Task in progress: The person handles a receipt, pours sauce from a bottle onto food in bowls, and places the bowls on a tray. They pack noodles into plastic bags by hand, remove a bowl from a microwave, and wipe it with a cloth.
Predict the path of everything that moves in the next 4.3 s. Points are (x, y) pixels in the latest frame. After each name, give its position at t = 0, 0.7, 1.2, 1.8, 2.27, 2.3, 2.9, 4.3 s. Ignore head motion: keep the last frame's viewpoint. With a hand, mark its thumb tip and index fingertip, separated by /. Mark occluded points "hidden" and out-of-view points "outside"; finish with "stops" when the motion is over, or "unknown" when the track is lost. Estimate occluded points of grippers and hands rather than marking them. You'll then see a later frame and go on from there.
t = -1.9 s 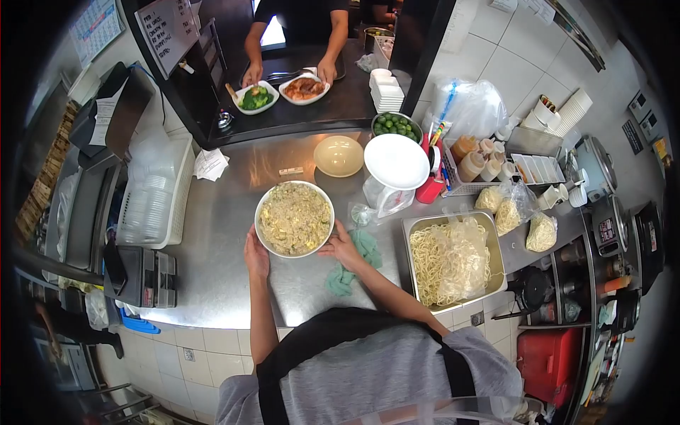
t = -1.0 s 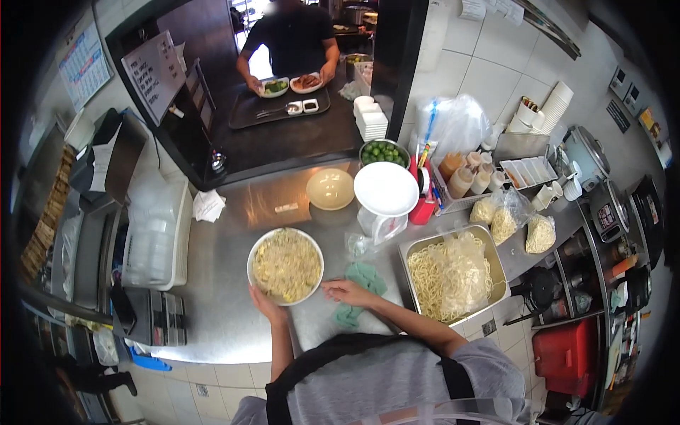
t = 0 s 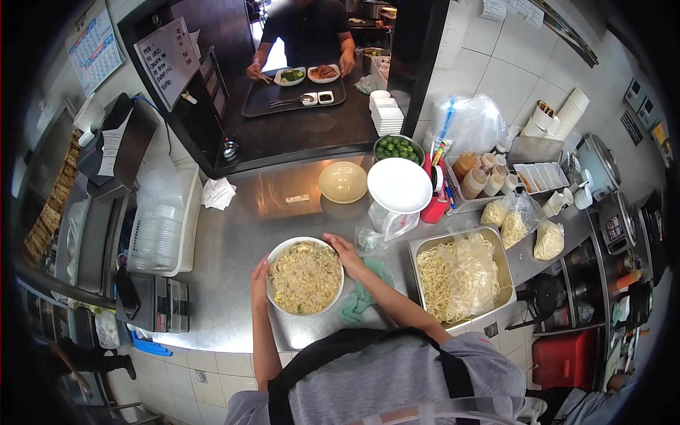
white bowl of fried rice: (304, 276) (296, 277) (308, 278) (290, 256) (289, 132) (289, 131) (262, 99) (262, 99)
left hand: (263, 263)/(270, 257) (256, 293)/(267, 285) (297, 310)/(291, 303) (278, 291)/(280, 268) (283, 143)/(275, 137) (284, 141)/(276, 137) (286, 256)/(289, 253) (285, 254)/(285, 253)
right hand: (332, 240)/(324, 237) (330, 244)/(319, 242) (342, 241)/(337, 238) (344, 253)/(337, 252) (342, 251)/(336, 249) (342, 251)/(337, 248) (342, 252)/(336, 248) (235, 36)/(229, 18)

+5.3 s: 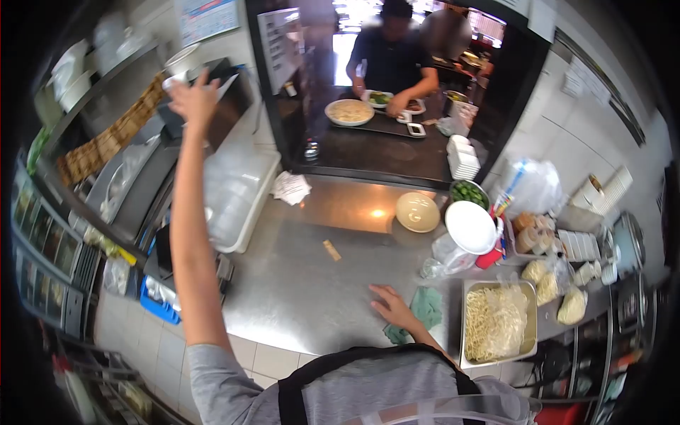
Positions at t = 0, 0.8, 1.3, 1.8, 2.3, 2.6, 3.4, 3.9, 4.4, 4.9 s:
white paper receipt: (173, 83) (390, 276) (384, 299) (400, 309) (511, 340) (534, 339) (609, 108) stops
curled white paper receipt: (199, 212) (199, 212) (185, 207) (390, 264) (496, 298) (513, 304) (545, 302) (578, 275) (590, 276) (590, 256)
left hand: (215, 81)/(203, 69) (351, 297)/(363, 281) (198, 201)/(195, 205) (389, 307)/(382, 267) (494, 338)/(494, 303) (522, 341)/(517, 316) (564, 316)/(560, 312) (583, 290)/(586, 284) (595, 279)/(599, 272) (593, 272)/(596, 256)
right hand: (374, 305)/(372, 287) (385, 282)/(384, 270) (382, 314)/(377, 303) (414, 322)/(419, 295) (512, 341)/(508, 329) (535, 346)/(534, 335) (610, 115)/(607, 104) (641, 145)/(638, 147) (629, 210)/(631, 208) (610, 197)/(615, 196)

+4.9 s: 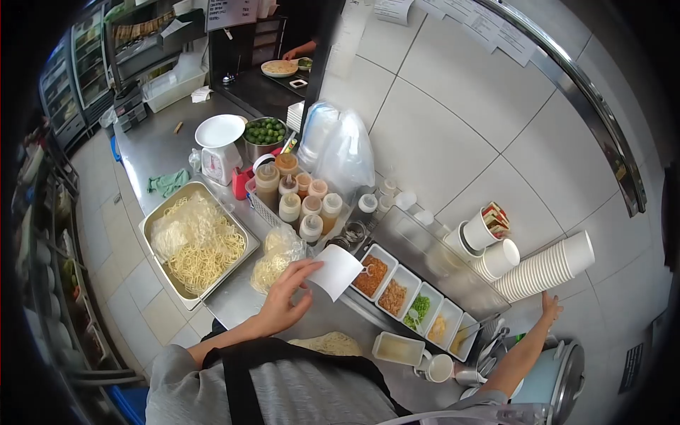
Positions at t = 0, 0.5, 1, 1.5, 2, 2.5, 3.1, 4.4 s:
curled white paper receipt: (335, 271) (330, 266) (321, 278) (128, 201) (74, 240) (35, 240) hidden hidden
clear round plastic container: hidden hidden hidden (234, 214) (88, 247) (56, 220) hidden hidden
left hand: (307, 293)/(321, 264) (296, 292)/(316, 265) (300, 296)/(308, 274) (127, 241)/(125, 206) (72, 253)/(80, 247) (40, 250)/(37, 246) unknown
right hand: (544, 287)/(558, 295) (566, 285)/(578, 291) (607, 290)/(617, 304) (287, 340)/(361, 167) (65, 222)/(50, 221) (51, 211)/(51, 210) unknown

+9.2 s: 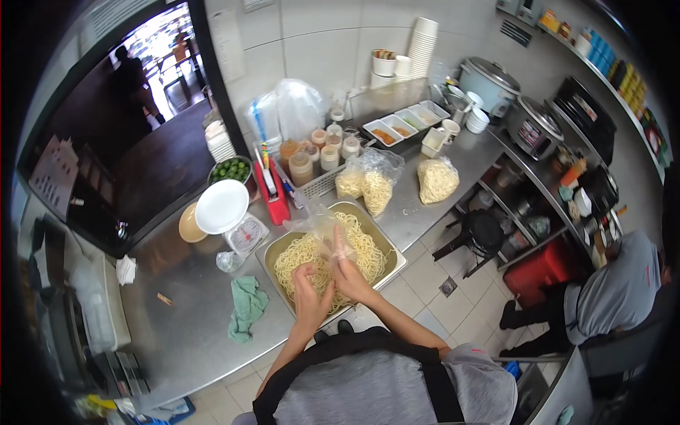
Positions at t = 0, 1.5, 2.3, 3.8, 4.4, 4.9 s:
handful of yellow noodles: hidden (336, 257) (326, 252) (334, 153) (318, 237) (327, 238)
left hand: (330, 281)/(313, 266) (288, 282)/(275, 270) (354, 310)/(349, 303) (275, 279)/(262, 258) stops
right hand: (329, 268)/(337, 229) (331, 273)/(333, 242) (333, 272)/(309, 250) (345, 87)/(316, 58) (321, 231)/(308, 214) (338, 237)/(319, 219)

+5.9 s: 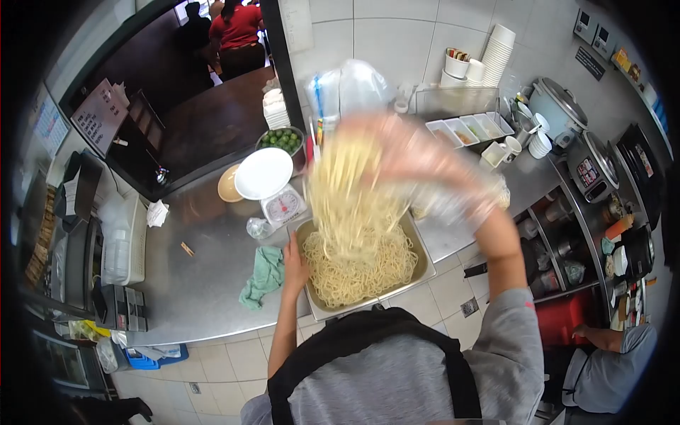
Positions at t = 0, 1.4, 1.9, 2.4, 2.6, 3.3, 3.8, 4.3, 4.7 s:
clear plastic bag: hidden (319, 94) (315, 70) (337, 24) (333, 67) (369, 170) (397, 176) (383, 188) (366, 193)
printed paper order slips: hidden outside outside outside outside outside outside outside (168, 160)
left hand: (301, 257)/(294, 233) (319, 66)/(319, 66) (310, 28)/(310, 30) outside (344, 14)/(343, 19) (397, 117)/(397, 120) outside outside (160, 165)/(156, 157)
right hand: (354, 179)/(334, 127) (337, 278)/(326, 239) (341, 278)/(328, 242) (339, 280)/(328, 238) (360, 250)/(347, 212) (399, 209)/(404, 175) (420, 213)/(423, 183) (410, 212)/(416, 184) (383, 208)/(404, 181)

